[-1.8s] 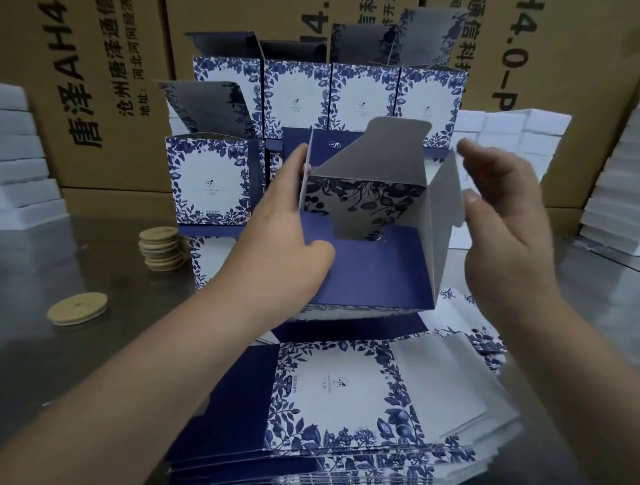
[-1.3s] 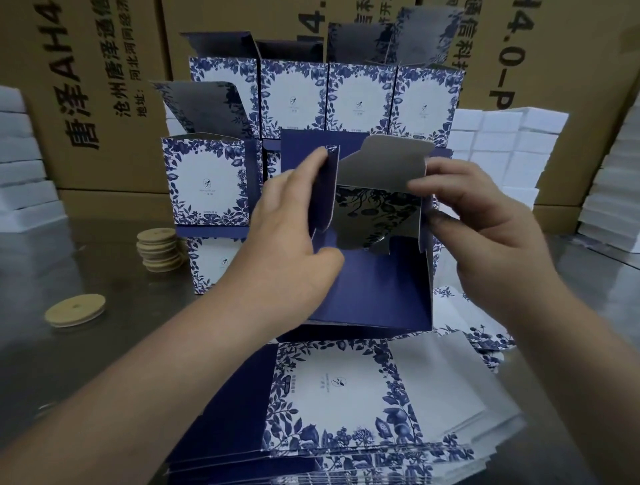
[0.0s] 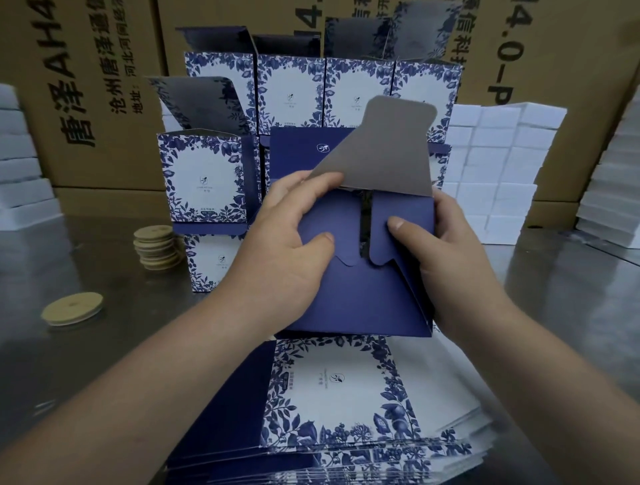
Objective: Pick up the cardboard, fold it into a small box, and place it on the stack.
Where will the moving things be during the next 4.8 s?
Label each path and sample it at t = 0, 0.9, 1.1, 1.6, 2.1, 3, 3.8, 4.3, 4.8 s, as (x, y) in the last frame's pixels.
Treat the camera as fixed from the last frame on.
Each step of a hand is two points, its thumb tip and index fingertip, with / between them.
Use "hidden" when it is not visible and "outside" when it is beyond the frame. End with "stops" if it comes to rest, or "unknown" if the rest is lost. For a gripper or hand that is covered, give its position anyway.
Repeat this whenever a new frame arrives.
blue and white floral cardboard box: (360, 250) (358, 259) (358, 260) (354, 262) (353, 267) (360, 302) (369, 295) (366, 304) (369, 286)
left hand: (325, 231)/(357, 173) (351, 235)/(351, 217) (344, 245)/(350, 218) (341, 244)/(332, 170) (342, 243)/(332, 178) (300, 216)/(306, 227) (294, 181)/(319, 210) (287, 197)/(308, 198) (287, 234)/(323, 199)
right hand: (388, 224)/(395, 183) (406, 239)/(397, 185) (396, 245)/(397, 184) (375, 246)/(391, 204) (370, 242)/(392, 209) (395, 223)/(381, 250) (414, 191)/(400, 211) unknown

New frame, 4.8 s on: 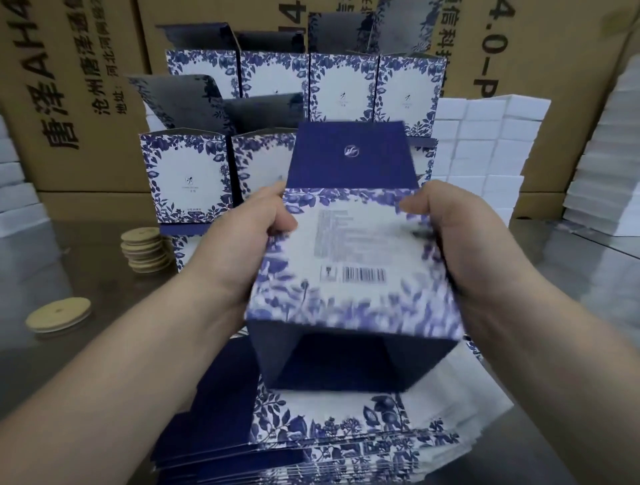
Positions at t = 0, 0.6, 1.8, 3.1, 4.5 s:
blue and white floral cardboard box: (355, 280) (350, 271) (349, 294) stops
left hand: (272, 231)/(308, 195) (302, 234)/(320, 192) (293, 210)/(302, 249) (306, 226)/(317, 223) (315, 258)/(327, 225)
right hand: (387, 211)/(361, 218) (375, 215)/(373, 174) (396, 210)/(377, 257) (396, 234)/(377, 219) (369, 266)/(370, 263)

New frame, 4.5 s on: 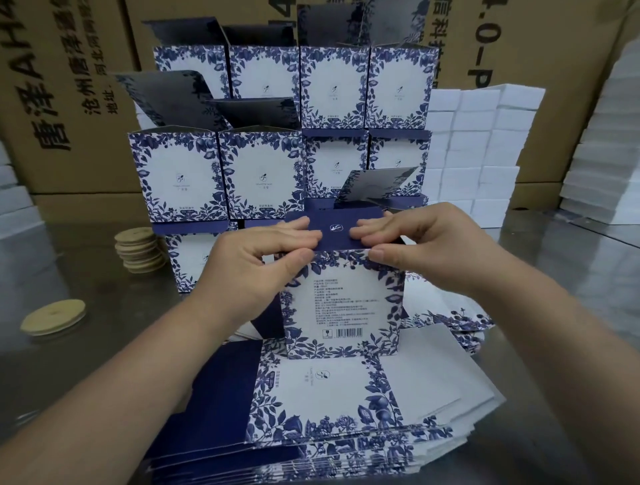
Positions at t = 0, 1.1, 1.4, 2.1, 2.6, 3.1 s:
blue and white floral cardboard box: (342, 290) (338, 278) (315, 282) (320, 275) (332, 268) (302, 270)
left hand: (307, 253)/(318, 220) (270, 228)/(266, 222) (248, 218)/(266, 229) (248, 221)/(286, 236) (273, 229)/(285, 220) (278, 216)/(255, 206)
right hand: (361, 260)/(361, 257) (394, 239)/(381, 239) (368, 265)/(362, 212) (367, 267)/(361, 214) (367, 238)/(394, 171) (329, 266)/(347, 198)

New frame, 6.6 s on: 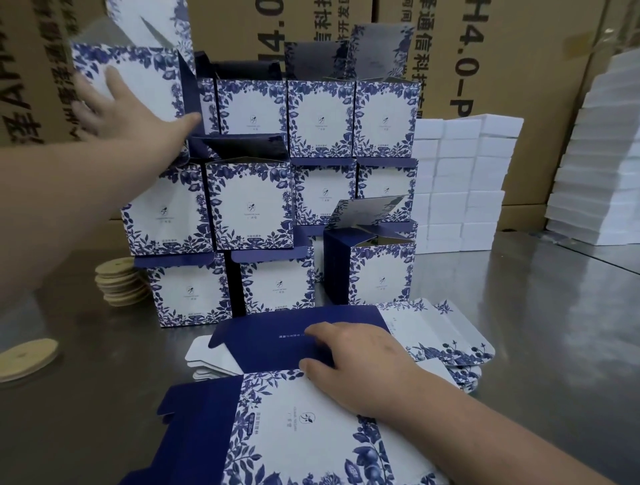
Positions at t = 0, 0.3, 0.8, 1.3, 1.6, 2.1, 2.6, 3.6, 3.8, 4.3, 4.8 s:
left hand: (198, 108)/(119, 75) (170, 125)/(136, 107) (314, 267)/(317, 278) (299, 291)/(296, 286) (265, 290)/(255, 293) (319, 290)/(315, 269) (290, 280)/(312, 263) (325, 299)/(323, 274) (325, 297)/(313, 286) (319, 288)/(305, 292) (290, 230)/(282, 215)
right hand: (295, 349)/(297, 312) (295, 349)/(295, 313) (298, 354)/(295, 328) (299, 371)/(294, 350) (297, 371)/(289, 339) (297, 371)/(288, 339) (295, 384)/(290, 346) (289, 395)/(324, 388) (291, 394)/(323, 387) (291, 397)/(321, 385) (291, 398)/(315, 378)

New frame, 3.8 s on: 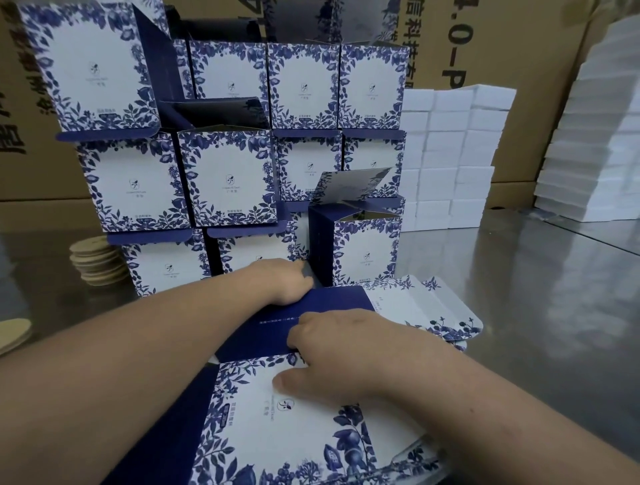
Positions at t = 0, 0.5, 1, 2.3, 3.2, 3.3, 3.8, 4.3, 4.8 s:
blue and white floral cardboard box: (230, 178) (230, 178) (230, 178) (245, 178) (231, 157) (234, 163) (229, 150) (236, 151) (233, 155)
blue and white floral cardboard box: (258, 258) (251, 258) (255, 263) (255, 263) (256, 259) (257, 259) (255, 259) (245, 261) (242, 263)
left hand: (309, 273)/(299, 263) (304, 264)/(290, 269) (270, 204)/(262, 188) (254, 154)/(234, 119) (252, 245)/(245, 207) (257, 242)/(247, 217) (254, 228)/(239, 224) (246, 233)/(230, 225) (221, 236)/(221, 236)
right hand: (269, 367)/(303, 359) (268, 370)/(301, 357) (268, 370)/(295, 351) (264, 369)/(274, 331) stops

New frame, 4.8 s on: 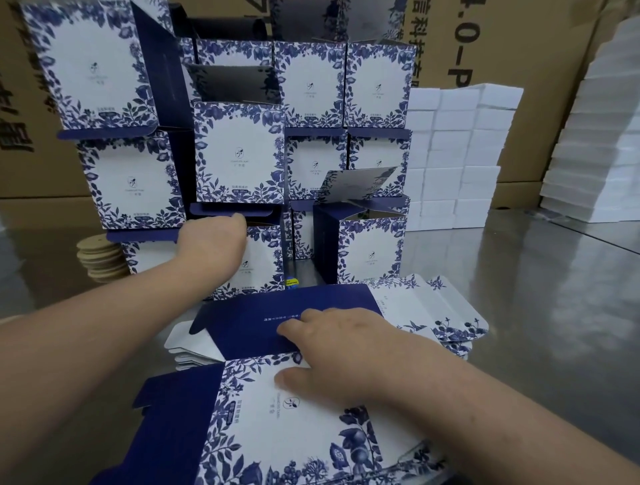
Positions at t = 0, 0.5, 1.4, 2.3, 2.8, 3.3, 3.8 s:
blue and white floral cardboard box: (239, 153) (224, 167) (247, 176) (229, 177) stops
left hand: (226, 235)/(227, 234) (232, 247)/(226, 244) (271, 254)/(279, 255) (298, 206)/(280, 187) (297, 237)/(288, 219) (140, 178)/(115, 171) (136, 203)/(129, 208)

